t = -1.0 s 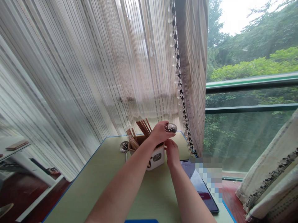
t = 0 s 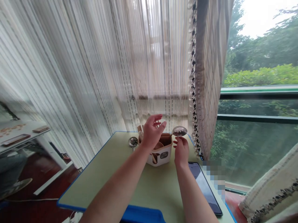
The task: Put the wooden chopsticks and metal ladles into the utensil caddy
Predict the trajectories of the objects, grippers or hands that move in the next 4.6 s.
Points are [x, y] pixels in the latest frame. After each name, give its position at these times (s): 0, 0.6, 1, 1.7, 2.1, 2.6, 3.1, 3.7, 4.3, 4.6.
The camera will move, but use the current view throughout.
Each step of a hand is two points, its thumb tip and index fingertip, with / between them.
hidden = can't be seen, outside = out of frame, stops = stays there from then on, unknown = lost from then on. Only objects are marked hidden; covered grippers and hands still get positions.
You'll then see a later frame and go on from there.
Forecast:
perforated metal ladle: [133, 144] [133, 144] [134, 151] [137, 151] [134, 152] [129, 155] [129, 157] [130, 151] [124, 151] [125, 148]
metal ladle: hidden hidden [128, 155] [132, 154] [129, 155] [124, 157] [124, 160] [124, 169] [121, 156] [121, 156]
left hand: [166, 122]/[163, 117] [114, 139]/[114, 137] [112, 155]/[112, 151] [117, 155]/[118, 153] [117, 155]/[119, 152] [125, 154]/[125, 156] [123, 152]/[124, 156] [122, 153]/[121, 154] [115, 151]/[118, 149] [115, 148]/[117, 146]
right hand: [179, 138]/[178, 138] [119, 171]/[115, 167] [129, 165]/[130, 164] [135, 163]/[134, 163] [133, 164]/[133, 160] [129, 168]/[129, 166] [125, 165]/[126, 169] [126, 160]/[126, 162] [120, 164]/[120, 165] [119, 167]/[119, 166]

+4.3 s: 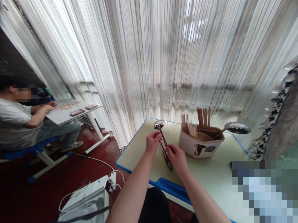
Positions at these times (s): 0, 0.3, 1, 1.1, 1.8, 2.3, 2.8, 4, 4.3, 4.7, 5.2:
perforated metal ladle: [163, 136] [165, 134] [211, 109] [223, 108] [240, 105] [242, 104] [236, 115] [234, 126] stops
left hand: [161, 134]/[161, 133] [163, 132]/[164, 130] [215, 114]/[212, 111] [225, 113]/[223, 111] [246, 113]/[239, 111] [244, 109]/[243, 106] [234, 123]/[233, 121] [230, 130]/[232, 128] [229, 131]/[229, 129] stops
right hand: [167, 147]/[165, 148] [167, 149]/[165, 149] [204, 134]/[203, 129] [213, 133]/[211, 129] [230, 131]/[228, 125] [232, 130]/[229, 127] [249, 135]/[251, 134] [249, 134]/[243, 136] [249, 134]/[244, 136] [251, 135]/[246, 137] [234, 135]/[233, 133]

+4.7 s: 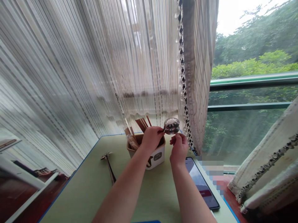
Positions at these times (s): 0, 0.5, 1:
right hand: [178, 134]/[177, 136] [169, 137]/[169, 135] [164, 135]/[163, 134]

